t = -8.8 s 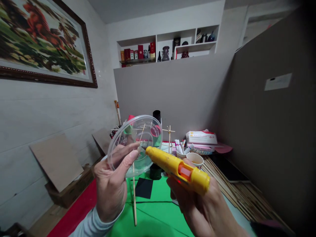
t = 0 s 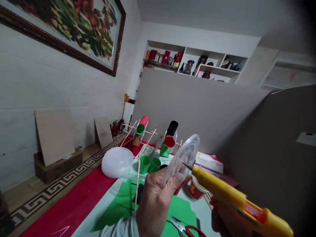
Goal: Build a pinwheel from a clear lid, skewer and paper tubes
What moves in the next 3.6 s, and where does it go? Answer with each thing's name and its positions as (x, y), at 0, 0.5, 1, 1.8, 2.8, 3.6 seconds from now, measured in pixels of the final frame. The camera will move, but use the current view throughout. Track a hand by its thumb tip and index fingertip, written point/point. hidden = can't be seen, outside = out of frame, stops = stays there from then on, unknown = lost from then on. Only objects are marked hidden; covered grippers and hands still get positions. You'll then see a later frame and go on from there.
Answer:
yellow hot glue gun: hidden hidden (234, 202) (226, 199) (221, 199) (218, 198)
left hand: (185, 169)/(188, 158) (182, 170)/(182, 157) (183, 169)/(181, 156) stops

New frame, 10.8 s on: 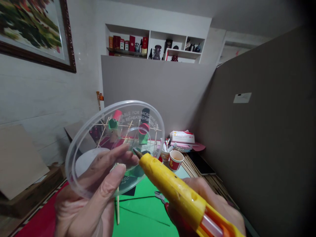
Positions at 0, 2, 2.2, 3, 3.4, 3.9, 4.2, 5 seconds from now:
clear round plastic lid: (117, 149) (121, 146) (124, 147) (123, 146) (123, 147) (123, 148) (122, 149) (120, 148)
yellow hot glue gun: hidden (184, 195) (183, 196) (178, 199) (174, 198) (173, 196) (169, 194) (167, 192)
left hand: (123, 161)/(120, 149) (130, 157)/(124, 145) (130, 156)/(125, 145) (129, 159)/(123, 148) (124, 158)/(122, 148) (124, 157)/(124, 149) stops

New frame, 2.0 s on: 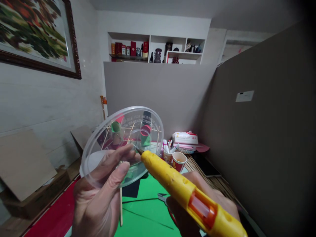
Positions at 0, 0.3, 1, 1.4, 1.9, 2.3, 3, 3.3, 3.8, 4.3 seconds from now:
clear round plastic lid: (123, 147) (126, 147) (125, 147) (125, 148) (125, 149) (124, 150) (123, 149) (123, 149) (129, 148) (132, 149)
yellow hot glue gun: (185, 194) (183, 194) (178, 196) (175, 196) (174, 195) (170, 193) (168, 191) (162, 186) (163, 173) (166, 172)
left hand: (132, 156)/(126, 146) (132, 156)/(127, 146) (131, 159)/(126, 148) (127, 158)/(124, 149) (126, 158)/(126, 150) (125, 158)/(126, 149) (125, 156)/(124, 148) (123, 157)/(122, 148) (128, 153)/(131, 146) (131, 155)/(131, 146)

